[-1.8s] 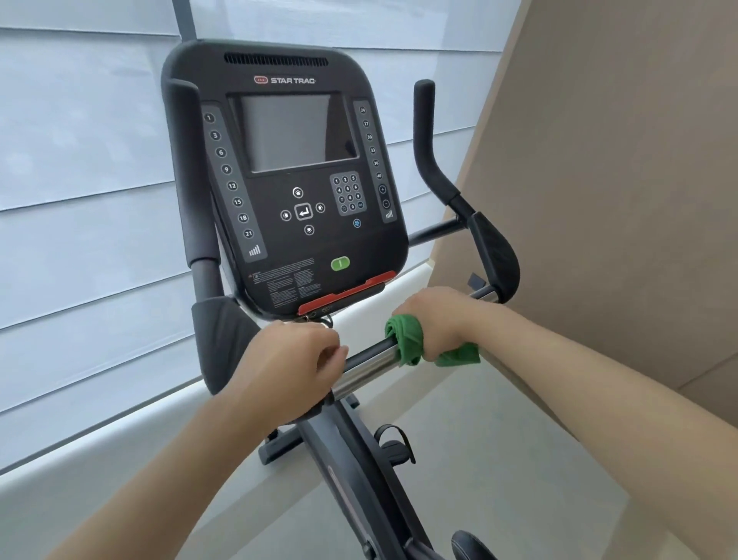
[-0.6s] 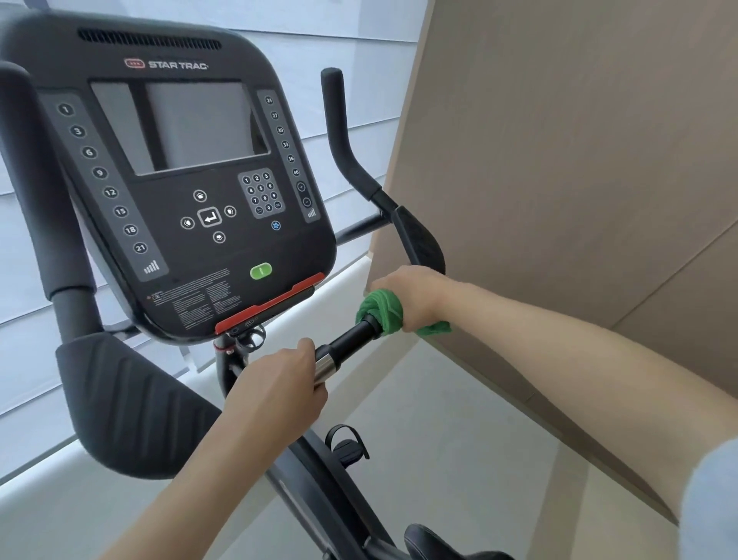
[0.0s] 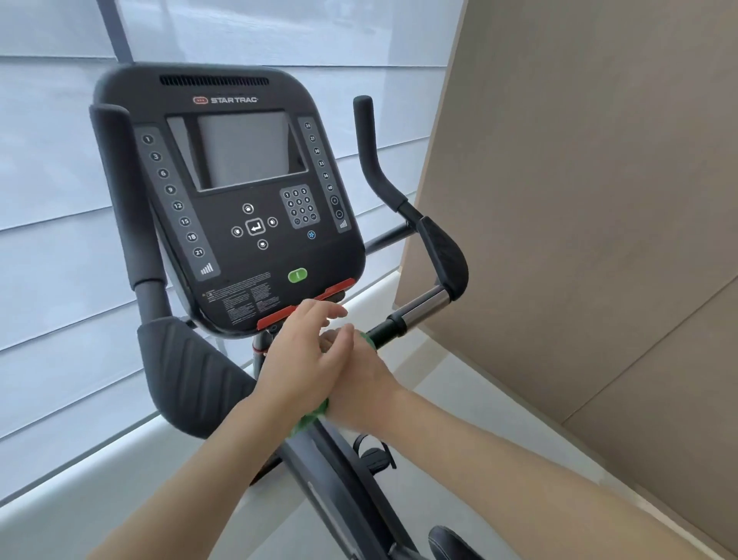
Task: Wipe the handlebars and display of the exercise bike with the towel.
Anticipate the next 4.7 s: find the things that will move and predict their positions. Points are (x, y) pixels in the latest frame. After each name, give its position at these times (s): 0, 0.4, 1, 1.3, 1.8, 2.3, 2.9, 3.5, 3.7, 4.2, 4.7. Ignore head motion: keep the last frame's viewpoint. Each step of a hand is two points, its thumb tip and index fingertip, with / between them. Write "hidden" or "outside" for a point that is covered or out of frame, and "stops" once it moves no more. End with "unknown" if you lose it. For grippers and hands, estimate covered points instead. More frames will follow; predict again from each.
green towel: (321, 404) (293, 417) (413, 313) (338, 363) (278, 395) (310, 557) outside hidden hidden hidden outside
left hand: (348, 324)/(350, 313) (299, 350)/(300, 353) (306, 359)/(300, 355) (298, 357)/(299, 343) (199, 444)/(222, 394) (160, 558)/(193, 515) outside unknown
right hand: (313, 374)/(307, 345) (289, 381)/(284, 373) (424, 306)/(415, 297) (355, 353)/(349, 340) (280, 407)/(275, 367) outside/(328, 537) outside unknown

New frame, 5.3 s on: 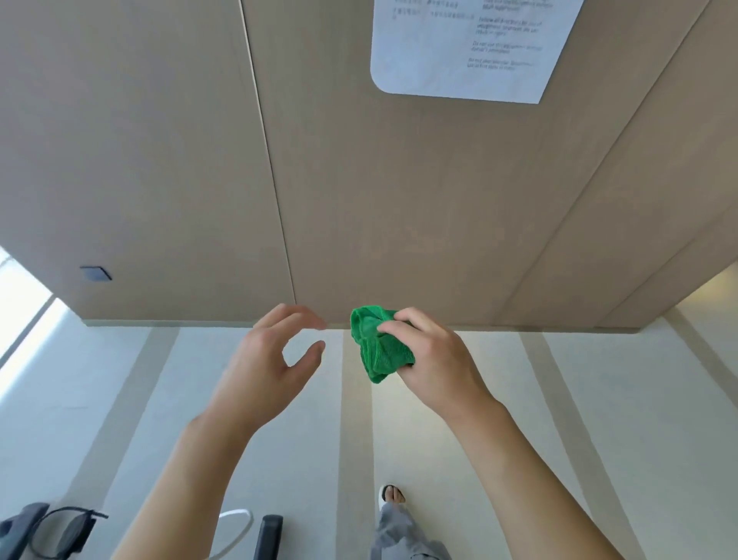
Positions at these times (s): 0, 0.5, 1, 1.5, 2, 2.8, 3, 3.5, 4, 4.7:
green towel: (379, 342) (361, 252) (274, 226) (146, 180) outside outside outside outside outside outside
left hand: (317, 346)/(326, 332) (314, 275)/(314, 259) (219, 240)/(216, 228) (75, 188)/(72, 177) outside outside outside outside outside outside
right hand: (412, 363)/(383, 332) (378, 258)/(367, 241) (286, 231)/(273, 215) (159, 183)/(142, 168) (17, 172)/outside outside outside outside outside outside

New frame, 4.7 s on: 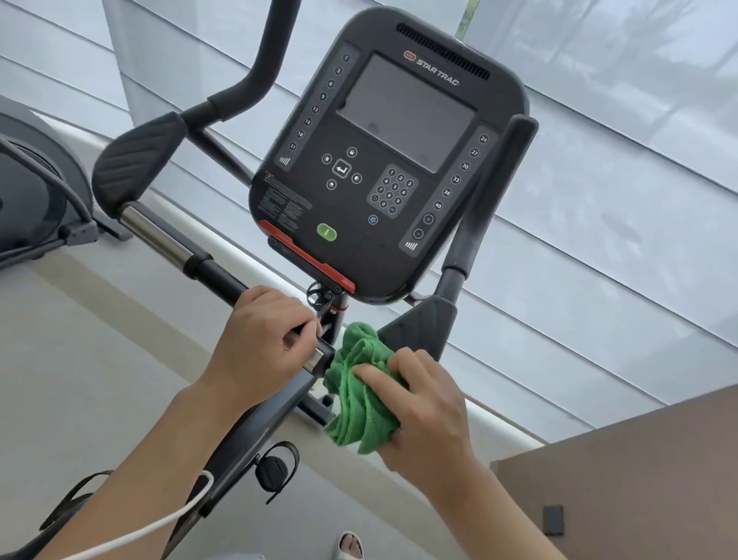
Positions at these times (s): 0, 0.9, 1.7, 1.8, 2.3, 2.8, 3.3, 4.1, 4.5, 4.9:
green towel: (362, 388) (350, 416) (364, 363) (363, 361) (376, 344) (371, 339) (378, 306) (382, 318) (369, 374) (372, 362)
right hand: (361, 387)/(366, 368) (348, 420)/(348, 397) (337, 328)/(386, 338) (336, 320)/(383, 329) (346, 343)/(358, 344) (336, 314)/(371, 344) (387, 278)/(403, 310) (381, 279)/(415, 303) (346, 386)/(348, 353) (356, 397)/(353, 349)

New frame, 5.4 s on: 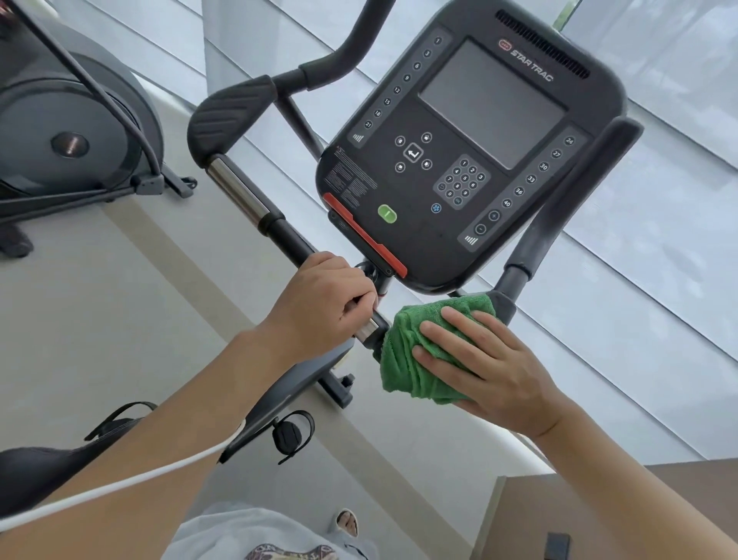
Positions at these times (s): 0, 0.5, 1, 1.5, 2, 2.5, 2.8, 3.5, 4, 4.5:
green towel: (429, 348) (462, 342) (470, 343) (535, 333) (498, 290) (497, 291) (496, 292) (505, 295) (624, 177) (583, 140)
left hand: (365, 287)/(361, 308) (368, 289)/(359, 310) (366, 292)/(365, 310) (442, 302)/(454, 303) (452, 290)/(442, 313) (460, 285)/(436, 316) (460, 286)/(435, 317) (457, 284)/(450, 305) (543, 226)/(541, 239) (527, 269)/(539, 256)
right hand: (433, 370)/(420, 339) (489, 348)/(466, 330) (472, 363)/(457, 333) (560, 350)/(530, 331) (505, 297)/(478, 288) (483, 289)/(480, 281) (489, 299)/(480, 289) (525, 305)/(494, 280) (653, 184)/(637, 153) (567, 151)/(584, 121)

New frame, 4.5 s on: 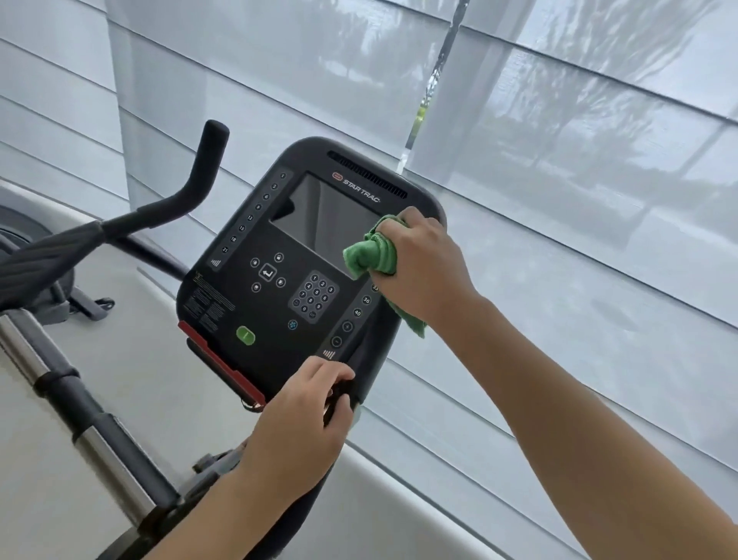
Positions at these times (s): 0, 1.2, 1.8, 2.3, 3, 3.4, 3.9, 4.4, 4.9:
green towel: (381, 259) (368, 252) (393, 247) (374, 276) (346, 356) (348, 377) (363, 323) (352, 359) (353, 374)
left hand: (346, 395)/(355, 379) (336, 414)/(335, 409) (338, 415)/(333, 419) (339, 419)/(332, 426) (321, 437)/(293, 464) (291, 442)/(267, 479) (292, 441)/(275, 474) (287, 438)/(272, 471) (292, 429)/(278, 464)
right hand: (368, 270)/(378, 242) (358, 251)/(382, 249) (383, 250)/(396, 227) (359, 287)/(381, 281) (313, 380)/(329, 387) (338, 376)/(339, 360) (342, 341)/(362, 339) (333, 373)/(342, 384) (330, 370)/(349, 373)

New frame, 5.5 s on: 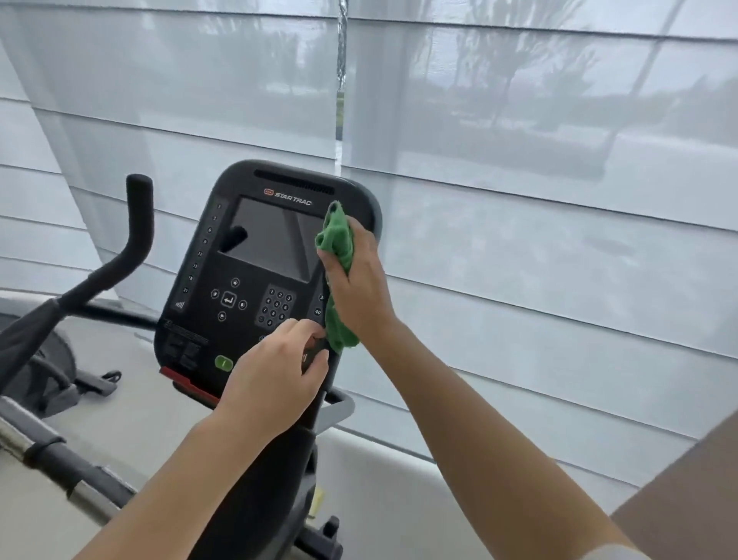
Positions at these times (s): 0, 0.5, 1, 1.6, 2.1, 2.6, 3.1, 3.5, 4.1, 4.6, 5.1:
green towel: (337, 266) (344, 338) (344, 269) (345, 312) (342, 268) (344, 321) (342, 348) (331, 375) (293, 430) (244, 502) (276, 407)
left hand: (324, 348)/(325, 338) (332, 367)/(325, 362) (328, 362)/(323, 360) (327, 365)/(331, 361) (325, 377)/(327, 353) (334, 368)/(339, 347) (324, 381)/(327, 350) (296, 443)/(307, 401) (196, 524)/(219, 474) (168, 540)/(187, 513) (175, 543)/(184, 516)
right hand: (322, 252)/(335, 225) (333, 308)/(334, 307) (341, 238)/(330, 243) (339, 304)/(341, 306) (348, 245)/(332, 255) (347, 300)/(337, 306) (351, 313)/(336, 319) (338, 346)/(325, 359) (272, 455)/(300, 413) (208, 540)/(231, 495) (246, 373)/(274, 384)

